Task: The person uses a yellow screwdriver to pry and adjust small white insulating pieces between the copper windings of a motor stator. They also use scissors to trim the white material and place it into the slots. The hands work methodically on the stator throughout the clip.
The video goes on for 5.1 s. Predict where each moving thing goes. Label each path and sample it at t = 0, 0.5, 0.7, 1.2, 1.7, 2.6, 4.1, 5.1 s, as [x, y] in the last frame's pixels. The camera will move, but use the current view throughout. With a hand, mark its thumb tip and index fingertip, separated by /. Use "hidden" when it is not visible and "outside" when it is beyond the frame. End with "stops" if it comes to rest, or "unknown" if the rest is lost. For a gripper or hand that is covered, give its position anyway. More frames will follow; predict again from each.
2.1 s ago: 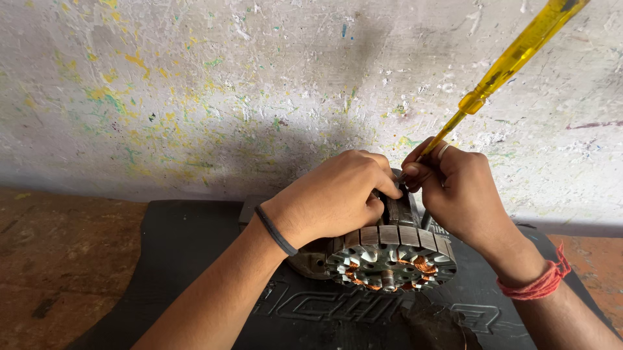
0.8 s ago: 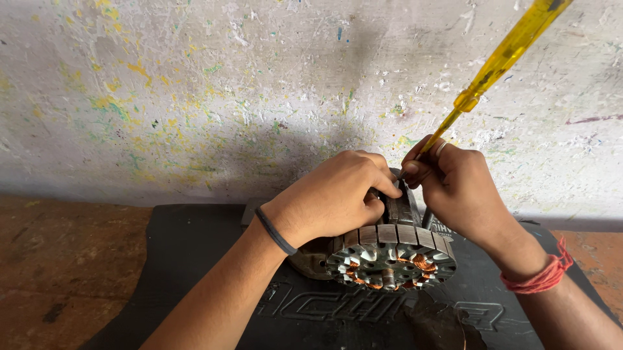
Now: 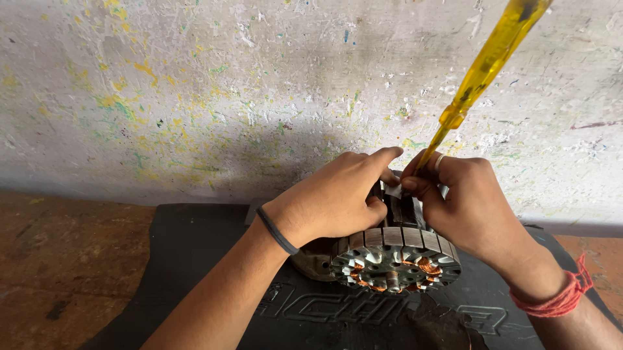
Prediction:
yellow screwdriver: [453, 116] [449, 119] [483, 107] [486, 108] [485, 111] [470, 108] [528, 98] [491, 112]
small white insulating piece: [393, 190] [392, 189] [395, 188] [399, 190] [399, 190] [398, 190] [402, 179] [399, 185]
left hand: [377, 200]/[398, 147] [375, 198]/[388, 153] [381, 195]/[401, 162] [398, 186]/[403, 180] [394, 188]/[400, 181] [391, 188]/[398, 181] [401, 179]/[407, 175] [399, 192]/[396, 180]
right hand: [413, 181]/[410, 177] [415, 187]/[404, 182] [421, 178]/[416, 178] [422, 173]/[417, 173] [421, 175]/[412, 174] [421, 179]/[414, 179] [432, 158]/[428, 157] [419, 170]/[419, 171]

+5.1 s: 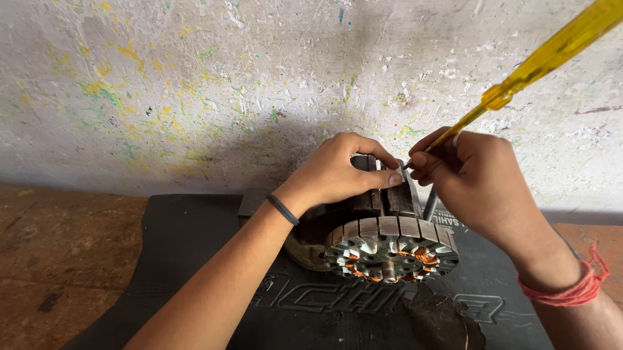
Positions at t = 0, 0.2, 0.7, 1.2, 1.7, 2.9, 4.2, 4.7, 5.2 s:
yellow screwdriver: [496, 97] [483, 111] [477, 115] [468, 114] [466, 121] [463, 107] [471, 86] [463, 86] [453, 95]
right hand: [420, 159]/[420, 160] [416, 163]/[417, 162] [416, 166]/[415, 160] [416, 170]/[412, 166] [420, 174]/[414, 168] [416, 177]/[409, 169] [419, 169]/[415, 169] [423, 169]/[414, 167] [424, 172]/[408, 169]

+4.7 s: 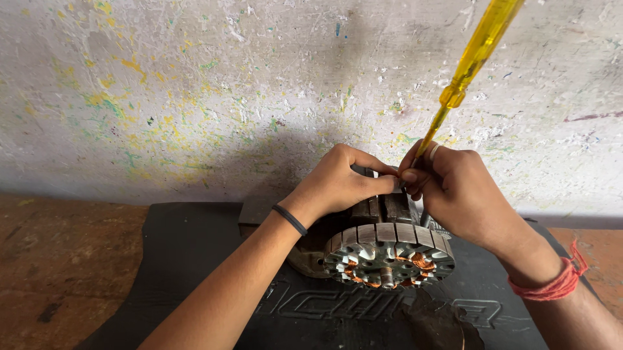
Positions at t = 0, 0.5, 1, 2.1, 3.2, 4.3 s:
yellow screwdriver: [453, 96] [443, 105] [465, 92] [481, 94] [474, 103] [460, 99]
left hand: [391, 186]/[390, 177] [390, 186]/[390, 174] [392, 185]/[390, 176] [395, 186]/[393, 173] [393, 199]/[395, 185] [393, 200]/[393, 187]

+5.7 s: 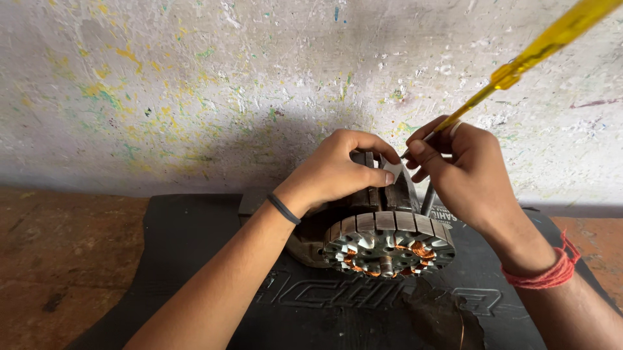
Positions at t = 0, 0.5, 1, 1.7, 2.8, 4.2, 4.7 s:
yellow screwdriver: [505, 77] [494, 77] [487, 92] [501, 88] [466, 87] [443, 92] [477, 84]
left hand: [391, 182]/[396, 163] [389, 173]/[393, 162] [383, 162]/[391, 159] [394, 171]/[397, 161] [389, 176]/[394, 165] [385, 174]/[392, 164] [391, 177]/[394, 169]
right hand: [415, 144]/[412, 148] [412, 149]/[409, 153] [414, 150]/[410, 149] [417, 146]/[413, 145] [411, 163]/[405, 162] [403, 174]/[401, 170] [413, 156]/[405, 162]

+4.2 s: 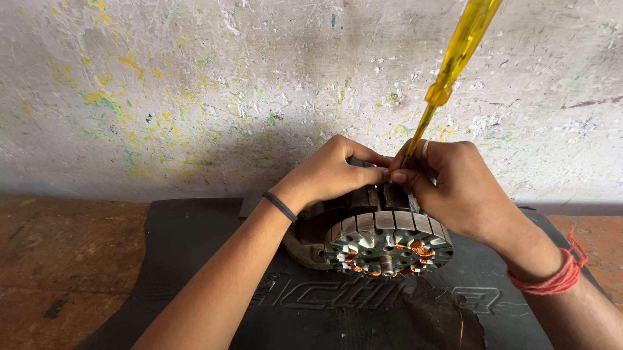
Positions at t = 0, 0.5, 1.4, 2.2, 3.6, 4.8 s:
yellow screwdriver: [439, 94] [471, 86] [465, 86] [467, 84] [473, 84] [466, 80]
right hand: [402, 175]/[399, 171] [411, 157]/[404, 163] [412, 156]/[409, 159] [411, 157]/[408, 162] [408, 154]/[408, 160] [407, 164]/[402, 169]

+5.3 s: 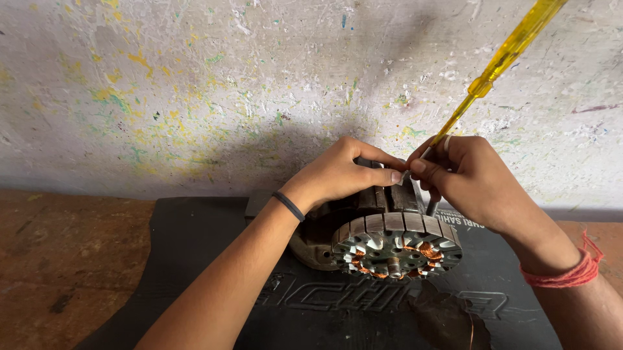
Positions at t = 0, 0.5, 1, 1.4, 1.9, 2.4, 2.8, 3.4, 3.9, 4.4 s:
yellow screwdriver: [480, 87] [466, 87] [467, 88] [466, 87] [489, 90] [468, 87] [467, 86] [476, 81] [479, 86] outside
right hand: [413, 164]/[414, 172] [412, 162]/[416, 180] [411, 165]/[411, 179] [410, 166]/[417, 179] [416, 161]/[407, 169] [411, 157]/[411, 176] [410, 157]/[414, 178] [414, 155]/[414, 166] [417, 152]/[419, 156] [488, 136]/[478, 137]

